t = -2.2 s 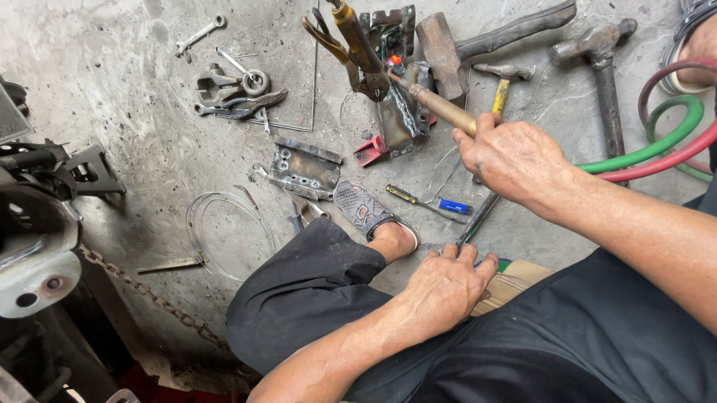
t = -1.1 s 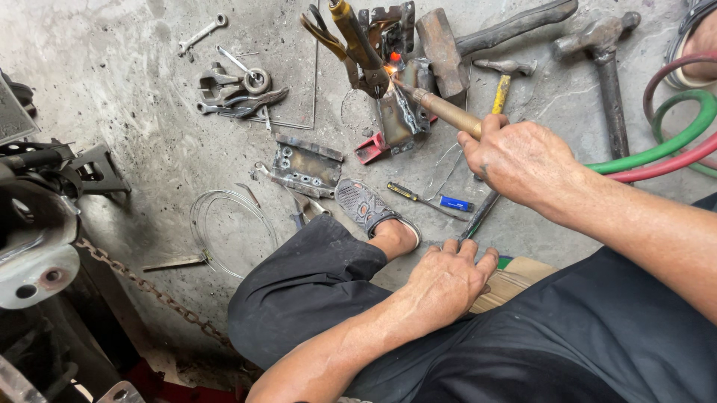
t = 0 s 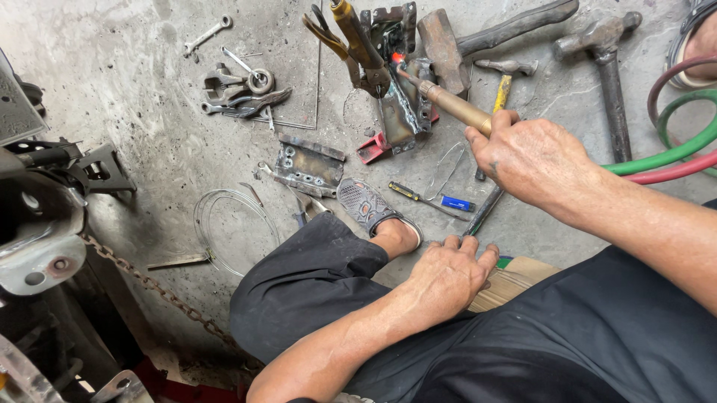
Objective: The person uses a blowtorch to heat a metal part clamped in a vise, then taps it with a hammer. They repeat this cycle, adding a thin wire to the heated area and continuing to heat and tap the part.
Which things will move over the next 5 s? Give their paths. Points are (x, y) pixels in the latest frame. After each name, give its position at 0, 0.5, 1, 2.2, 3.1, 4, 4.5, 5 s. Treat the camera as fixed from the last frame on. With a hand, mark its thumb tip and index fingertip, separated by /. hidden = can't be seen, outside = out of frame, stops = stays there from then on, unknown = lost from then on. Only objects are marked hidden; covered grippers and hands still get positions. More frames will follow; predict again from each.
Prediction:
brass gas torch with hoses: (457, 107) (458, 107) (457, 107) (450, 105) (445, 96) (461, 93) stops
left hand: (486, 283)/(492, 248) (485, 279)/(491, 247) (478, 274)/(491, 245) (481, 275)/(491, 248) (503, 257)/(504, 241) (510, 231)/(512, 219) stops
right hand: (489, 145)/(474, 121) (486, 144)/(478, 124) (487, 145)/(479, 124) (482, 143)/(476, 125) (493, 139)/(473, 111) (502, 137)/(491, 99) stops

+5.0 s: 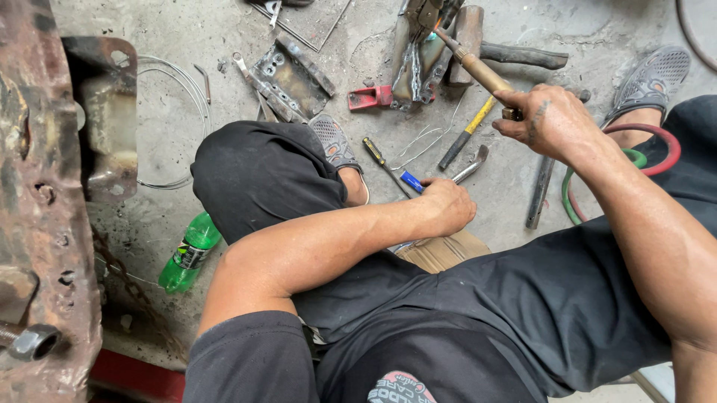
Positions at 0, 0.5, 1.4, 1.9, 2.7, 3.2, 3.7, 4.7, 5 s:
brass gas torch with hoses: (487, 77) (482, 78) (480, 78) (487, 73) (555, 122) (556, 119) (548, 127) stops
small yellow-handled hammer: (476, 121) (476, 121) (476, 121) (476, 121) (476, 121) (476, 121) (481, 124) (443, 117) (392, 104)
steel pry bar: (454, 181) (454, 181) hidden hidden (449, 189) (441, 189) (433, 146) (431, 95) (432, 100)
left hand: (457, 214)/(460, 205) (478, 153)/(474, 147) (493, 126)/(510, 131) (501, 127)/(518, 126) (439, 193)/(434, 188) (431, 212)/(426, 199) (434, 165)/(430, 158) (431, 124)/(440, 133) (429, 123)/(438, 131)
right hand: (497, 128)/(498, 95) (490, 133)/(489, 101) (482, 135)/(484, 105) (490, 134)/(495, 103) (515, 165)/(529, 155) (514, 140)/(510, 137) (462, 133)/(473, 139) (461, 152)/(463, 121) (434, 144)/(435, 105)

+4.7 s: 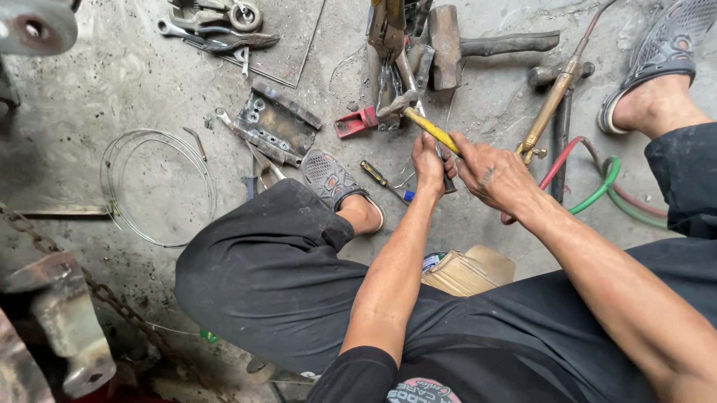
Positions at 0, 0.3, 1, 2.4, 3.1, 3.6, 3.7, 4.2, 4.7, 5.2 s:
small yellow-handled hammer: (432, 130) (374, 139) (407, 133) (370, 132) (365, 113) (396, 114) (381, 117) (427, 111) (376, 115) (435, 98)
steel pry bar: (417, 106) (418, 111) (410, 106) (413, 107) (413, 101) (406, 102) (415, 100) (406, 95) (418, 102) (415, 100)
left hand: (425, 131)/(437, 137) (423, 130)/(434, 136) (424, 135)/(431, 138) (420, 142)/(432, 138) (421, 132)/(430, 124) (436, 135)/(426, 127) (431, 143)/(422, 126) (424, 131)/(429, 139) (417, 144)/(426, 124) (428, 137)/(432, 146)
right hand: (458, 163)/(454, 131) (426, 171)/(417, 134) (438, 163)/(423, 128) (427, 160)/(408, 123) (420, 157)/(409, 116) (427, 155)/(412, 119) (421, 159)/(401, 120) (451, 150)/(442, 107) (415, 163)/(392, 116) (453, 140)/(435, 105)

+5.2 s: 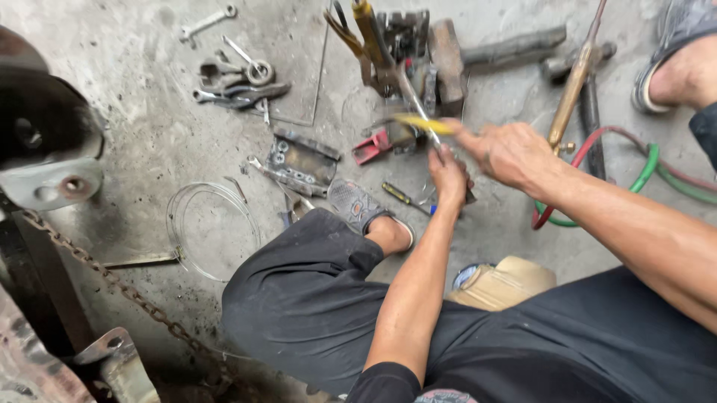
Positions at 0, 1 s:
small yellow-handled hammer: (428, 124) (428, 141)
right hand: (459, 156)/(433, 127) (465, 163)/(448, 132)

